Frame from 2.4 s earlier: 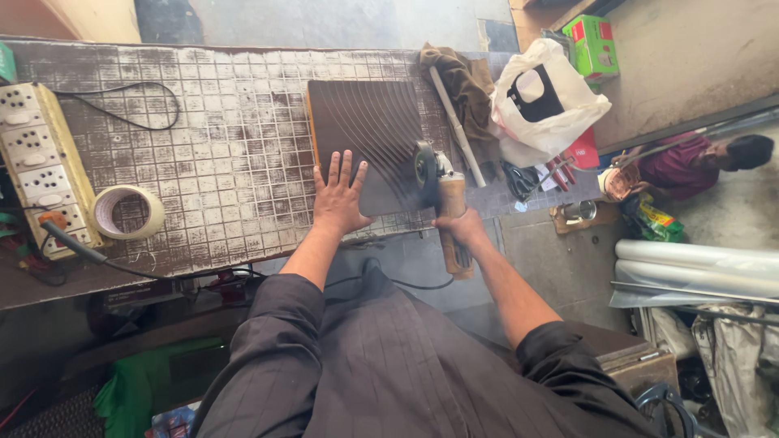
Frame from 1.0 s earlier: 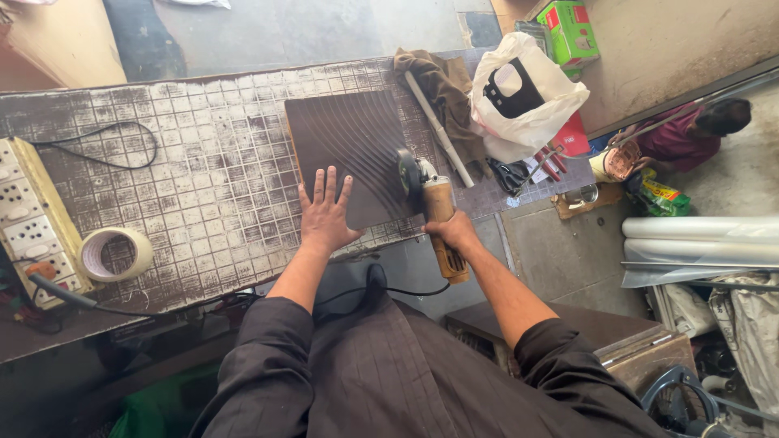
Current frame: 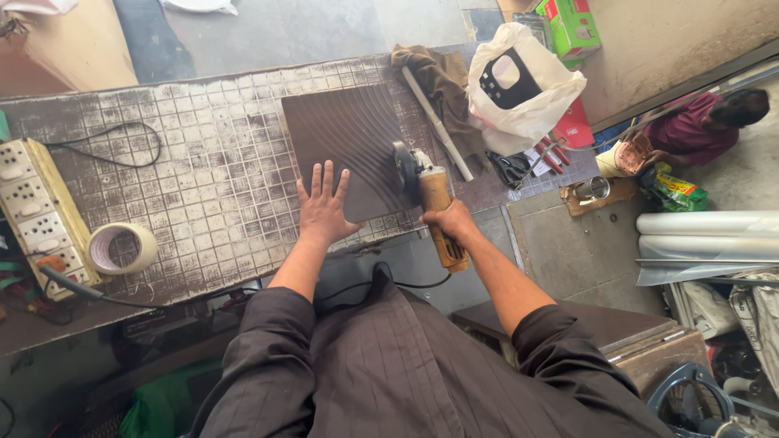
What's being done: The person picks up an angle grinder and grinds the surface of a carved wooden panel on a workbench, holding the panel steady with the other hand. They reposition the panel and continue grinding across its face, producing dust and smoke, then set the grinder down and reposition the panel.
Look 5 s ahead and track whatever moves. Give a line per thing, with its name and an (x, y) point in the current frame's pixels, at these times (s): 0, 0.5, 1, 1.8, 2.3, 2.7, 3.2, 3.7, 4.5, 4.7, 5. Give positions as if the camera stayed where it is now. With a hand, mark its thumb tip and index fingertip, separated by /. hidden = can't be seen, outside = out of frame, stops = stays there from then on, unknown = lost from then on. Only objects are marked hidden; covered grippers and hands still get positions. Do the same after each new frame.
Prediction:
yellow angle grinder: (435, 193) (441, 193) (452, 194) (448, 197) (439, 196) (430, 199) (436, 207) (439, 203) (439, 197) stops
left hand: (362, 226)/(344, 170) (367, 225)/(349, 169) (371, 226)/(355, 170) (371, 225)/(354, 171) (370, 223)/(346, 172) (338, 160)/(282, 149) (341, 170)/(286, 160) (345, 169)/(290, 159) stops
right hand: (423, 219)/(436, 209) (428, 216)/(439, 211) (443, 220)/(450, 210) (436, 222)/(445, 212) (427, 220)/(438, 212) (420, 222)/(433, 212) (424, 230)/(438, 219) (427, 225)/(440, 212) (428, 220)/(441, 211) stops

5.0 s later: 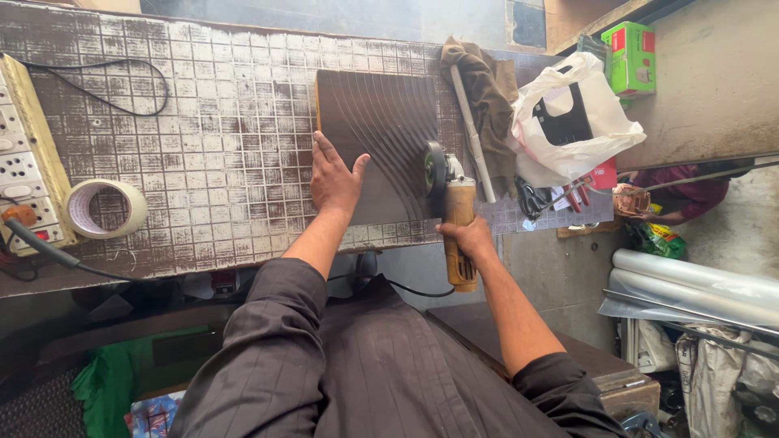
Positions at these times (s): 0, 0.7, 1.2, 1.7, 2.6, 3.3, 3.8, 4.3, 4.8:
yellow angle grinder: (458, 207) (457, 204) (457, 202) (455, 202) (455, 196) (455, 192) (455, 188) (455, 185) (456, 181)
right hand: (440, 228)/(454, 221) (441, 226)/(455, 220) (440, 223)/(452, 218) (439, 222)/(453, 216) (439, 217)/(451, 211) (438, 213)/(452, 206) (438, 209)/(452, 203) (438, 206)/(451, 199) (438, 203)/(452, 196)

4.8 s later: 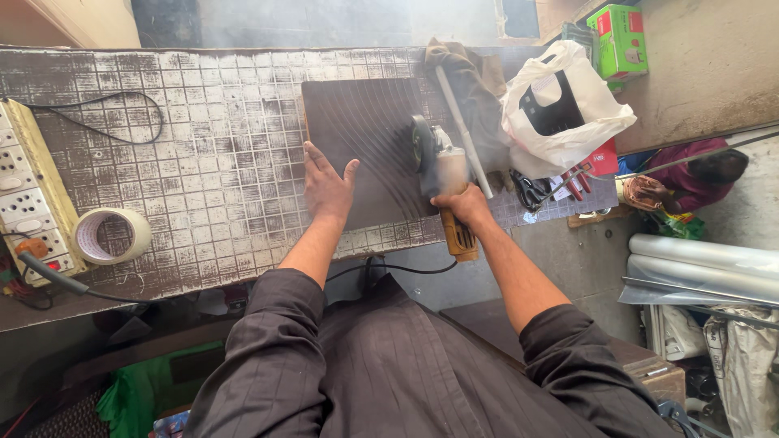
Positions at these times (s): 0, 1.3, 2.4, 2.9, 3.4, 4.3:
yellow angle grinder: (450, 178) (449, 169) (457, 187) (451, 164) (450, 161) (452, 153)
right hand: (434, 201)/(449, 193) (429, 191)/(440, 178) (445, 211)/(457, 205) (435, 186)/(447, 182) (433, 182)/(442, 177) (432, 174)/(433, 166)

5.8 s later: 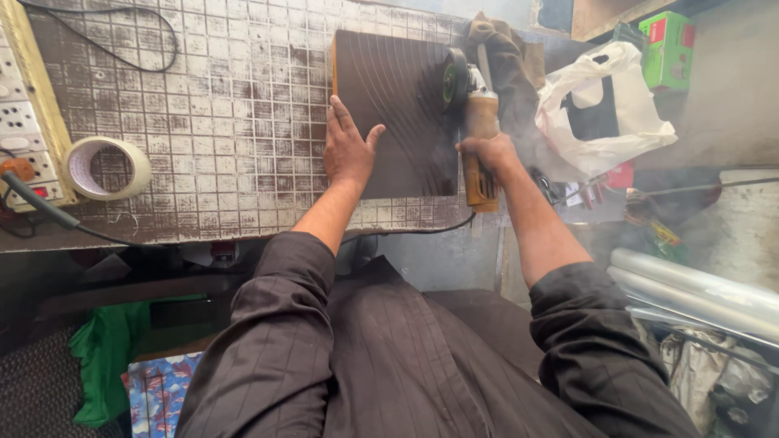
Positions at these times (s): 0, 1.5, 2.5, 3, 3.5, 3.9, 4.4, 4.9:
yellow angle grinder: (478, 123) (409, 192) (451, 202) (403, 198) (333, 241) (321, 234) (390, 211) (393, 206)
left hand: (386, 126)/(329, 93) (271, 246)/(239, 228) (348, 257)/(339, 233) (427, 277)/(418, 243) (365, 314)/(368, 282) (361, 300)/(353, 274) (391, 287)/(389, 264) (394, 284)/(391, 260)
right hand: (456, 142)/(465, 142) (402, 226)/(425, 190) (430, 226)/(457, 213) (380, 227)/(411, 203) (327, 269)/(334, 238) (314, 270)/(333, 240) (368, 233)/(389, 217) (372, 228)/(390, 212)

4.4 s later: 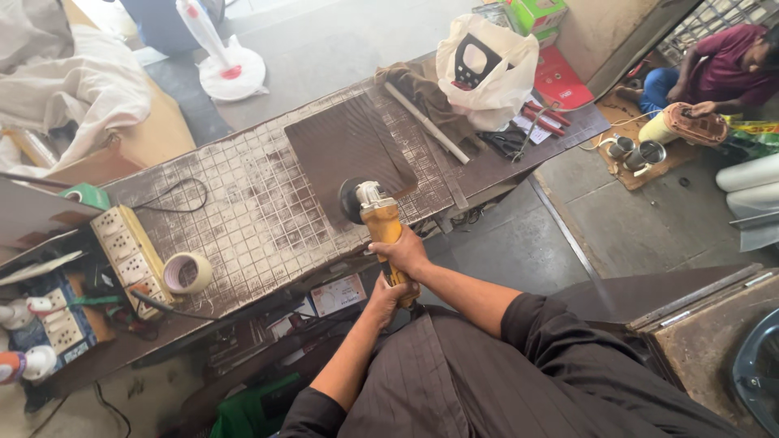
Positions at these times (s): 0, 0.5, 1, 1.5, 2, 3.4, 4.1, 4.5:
yellow angle grinder: (382, 225) (384, 221) (389, 221) (386, 219) (431, 190) (470, 174) (454, 193) (432, 200)
dark carved wooden panel: (349, 162) (349, 162) (349, 162) (349, 162) (349, 162) (327, 211) (357, 173) (356, 158)
left hand: (415, 285)/(408, 269) (415, 281)/(408, 266) (422, 280)/(413, 263) (414, 272)/(381, 263) (439, 259)/(410, 232) (310, 204)/(254, 207) (376, 240)/(329, 216) (381, 228)/(339, 200)
right hand: (371, 247)/(389, 233) (373, 243)/(389, 229) (379, 244)/(393, 228) (370, 244)/(382, 231) (424, 203)/(421, 199) (457, 190)/(457, 182) (444, 212)/(447, 198) (425, 222)/(431, 204)

